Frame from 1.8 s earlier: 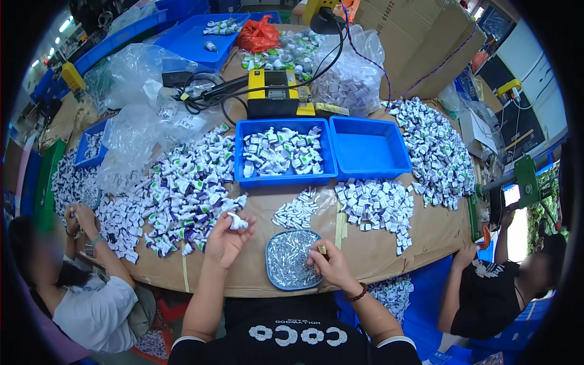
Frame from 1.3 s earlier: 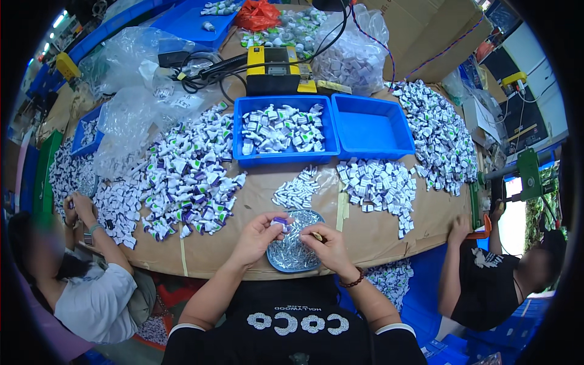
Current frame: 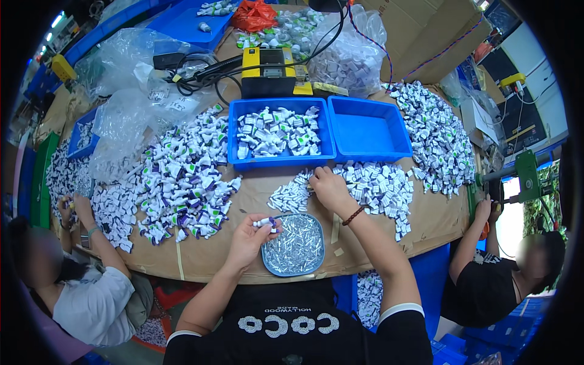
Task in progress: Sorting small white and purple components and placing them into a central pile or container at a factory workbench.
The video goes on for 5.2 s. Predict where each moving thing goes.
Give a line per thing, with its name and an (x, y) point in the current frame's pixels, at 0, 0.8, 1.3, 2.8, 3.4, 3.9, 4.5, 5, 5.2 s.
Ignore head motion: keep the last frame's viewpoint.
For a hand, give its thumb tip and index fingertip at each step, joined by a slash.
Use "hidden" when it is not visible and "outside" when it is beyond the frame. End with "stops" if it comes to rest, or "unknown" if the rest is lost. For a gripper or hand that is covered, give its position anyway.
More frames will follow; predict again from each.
small brass hand tool: hidden (319, 222) (322, 234) (312, 241) (311, 252) (308, 253) (332, 236) (351, 221) (345, 227)
white and purple toy limb: (266, 224) (285, 228) (287, 232) (290, 237) (292, 242) (290, 241) (284, 234) (292, 231) (294, 232)
small square white and purple piece: hidden hidden hidden hidden hidden hidden hidden (331, 212) (320, 221)
left hand: (267, 226)/(270, 218) (284, 231)/(287, 223) (283, 234)/(289, 231) (295, 246)/(296, 229) (290, 251)/(292, 247) (289, 245)/(293, 238) (283, 235)/(287, 228) (291, 231)/(295, 224) (293, 233)/(297, 225)
right hand: (317, 186)/(317, 185) (301, 230)/(299, 225) (302, 237)/(300, 234) (311, 240)/(302, 231) (311, 247)/(301, 240) (309, 250)/(299, 241) (344, 200)/(340, 193) (330, 221)/(330, 213) (322, 228)/(323, 219)

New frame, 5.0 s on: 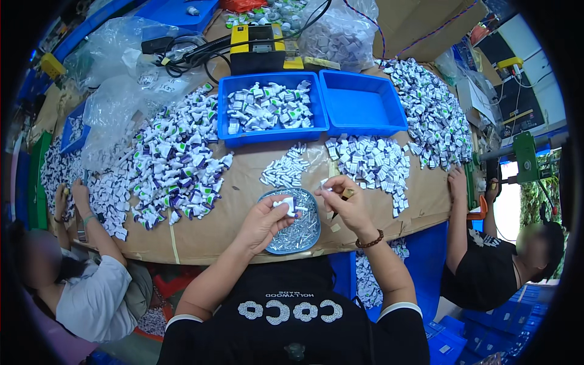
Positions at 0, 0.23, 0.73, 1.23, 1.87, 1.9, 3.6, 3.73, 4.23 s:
small brass hand tool: (347, 193) (341, 200) (335, 201) (331, 208) (329, 212) (328, 213) (285, 212) (299, 210) (308, 212)
white and purple toy limb: (286, 205) (288, 206) (288, 207) (289, 210) (291, 214) (292, 214) (282, 212) (275, 166) hidden
small square white and purple piece: (326, 185) (314, 195) (306, 201) (302, 210) (303, 214) (303, 214) hidden hidden hidden
left hand: (284, 206)/(289, 198) (287, 207)/(291, 199) (286, 208)/(291, 201) (284, 209)/(291, 205) (295, 220)/(295, 209) (296, 221)/(295, 209) (276, 202)/(284, 212) (280, 168)/(280, 171) (283, 115)/(285, 109)
right hand: (325, 194)/(324, 185) (317, 201)/(318, 192) (309, 208)/(309, 201) (310, 214)/(308, 208) (310, 217)/(308, 213) (310, 216)/(308, 213) (285, 225)/(280, 205) (296, 209)/(291, 192) (307, 221)/(305, 212)

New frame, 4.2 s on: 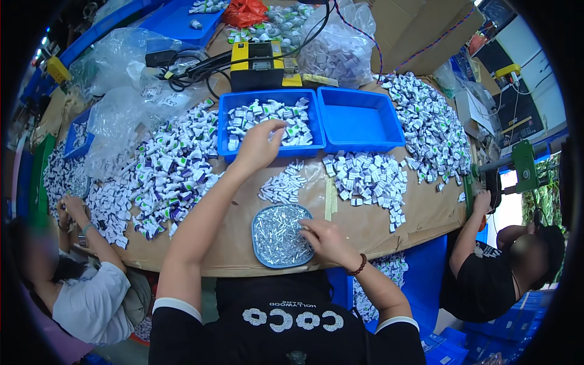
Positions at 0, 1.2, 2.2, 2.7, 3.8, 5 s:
small brass hand tool: (304, 227) (300, 231) (314, 217) (304, 184) (311, 227) (331, 215)
white and purple toy limb: hidden (255, 218) (280, 220) (265, 215) (282, 220) (276, 222)
left hand: (280, 132)/(282, 126) (253, 218)/(254, 207) (277, 222)/(280, 211) (266, 219)/(266, 210) (280, 222)/(283, 215) (279, 228)/(280, 218)
right hand: (302, 236)/(301, 228) (293, 232)/(292, 226) (301, 217)/(301, 211) (307, 188)/(304, 176) (300, 227)/(296, 221) (331, 217)/(326, 208)

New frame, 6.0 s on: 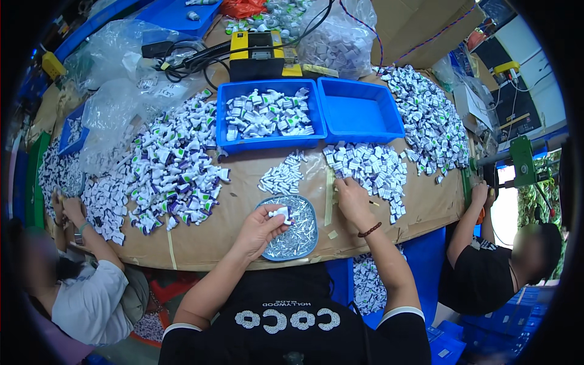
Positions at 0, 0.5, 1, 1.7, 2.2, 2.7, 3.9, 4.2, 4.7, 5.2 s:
small brass hand tool: (336, 189) (328, 201) (324, 210) (309, 211) (303, 214) (300, 215) (284, 218) (306, 216) (299, 222) (298, 226)
small square white and purple piece: hidden (303, 199) (298, 209) (288, 212) hidden hidden hidden hidden hidden hidden
left hand: (280, 218)/(282, 210) (281, 214)/(285, 207) (280, 215)/(283, 208) (282, 220)/(281, 213) (280, 220)/(282, 220) (284, 224)/(286, 224) (278, 200)/(282, 212) (248, 122)/(243, 121) (222, 174)/(222, 164) (228, 172)/(227, 169)
right hand: (343, 191)/(339, 187) (304, 205)/(304, 196) (301, 213)/(300, 207) (292, 216)/(293, 211) (292, 219)/(289, 211) (293, 218)/(287, 208) (286, 226)/(280, 201) (303, 220)/(298, 206) (299, 232)/(301, 228) (297, 230)/(299, 227)

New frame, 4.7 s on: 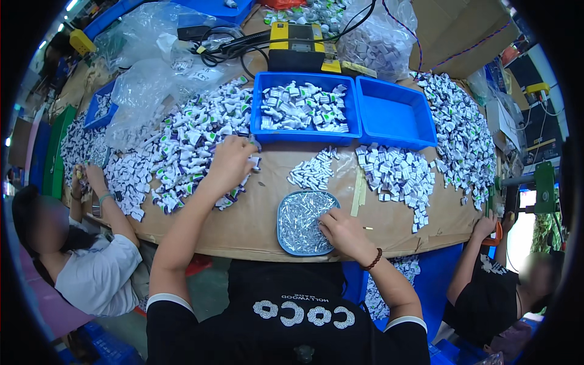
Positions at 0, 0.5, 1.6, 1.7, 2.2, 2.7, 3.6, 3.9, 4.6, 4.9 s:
small brass hand tool: (324, 219) (323, 222) (333, 204) (333, 204) (337, 159) (343, 189) (339, 213) (334, 206) (332, 227) (347, 230)
white and purple toy limb: hidden (251, 155) (306, 199) (306, 200) (293, 185) (302, 188) (306, 195) (312, 201) (313, 213) (305, 210)
left hand: (252, 162)/(253, 152) (258, 160)/(258, 157) (305, 203)/(304, 194) (306, 202)/(305, 193) (293, 186)/(297, 177) (301, 192)/(303, 182) (303, 196)/(310, 193) (314, 209)/(319, 195) (312, 214)/(315, 208) (304, 215)/(306, 205)
right hand: (323, 228)/(325, 224) (321, 227)/(323, 224) (320, 207)/(322, 203) (319, 205)/(321, 202) (340, 161)/(343, 157) (324, 192)/(320, 183) (331, 205)/(322, 194) (327, 205)/(321, 196) (333, 225)/(325, 214) (348, 225)/(343, 213)

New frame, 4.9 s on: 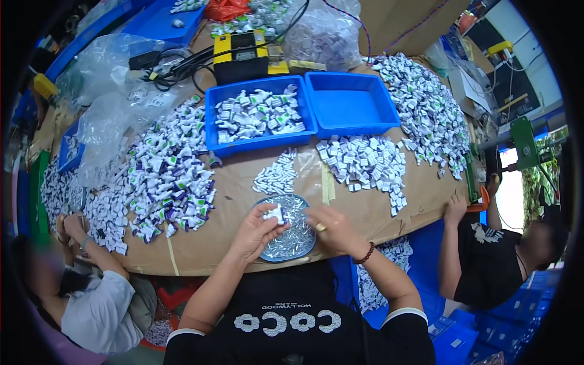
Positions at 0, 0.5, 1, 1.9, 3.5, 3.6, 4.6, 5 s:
small brass hand tool: (320, 227) (359, 195) (342, 192) (316, 204) (280, 248) (280, 248) (288, 231) (288, 229)
white and purple toy limb: (275, 215) (274, 219) (274, 208) (273, 210) (278, 240) (277, 240) hidden hidden
small square white and purple piece: hidden hidden (318, 189) (288, 209) hidden hidden hidden hidden
left hand: (274, 220)/(275, 210) (275, 222)/(277, 212) (274, 209)/(277, 201) (271, 213)/(274, 205) (271, 230)/(278, 248) (270, 231)/(278, 247) (254, 147)/(253, 144) (214, 175)/(214, 168)
right hand: (322, 222)/(313, 211) (362, 194)/(360, 185) (319, 191)/(318, 185) (291, 211)/(292, 206) (281, 254)/(269, 228) (280, 254)/(268, 229) (292, 234)/(289, 227) (295, 230)/(291, 227)

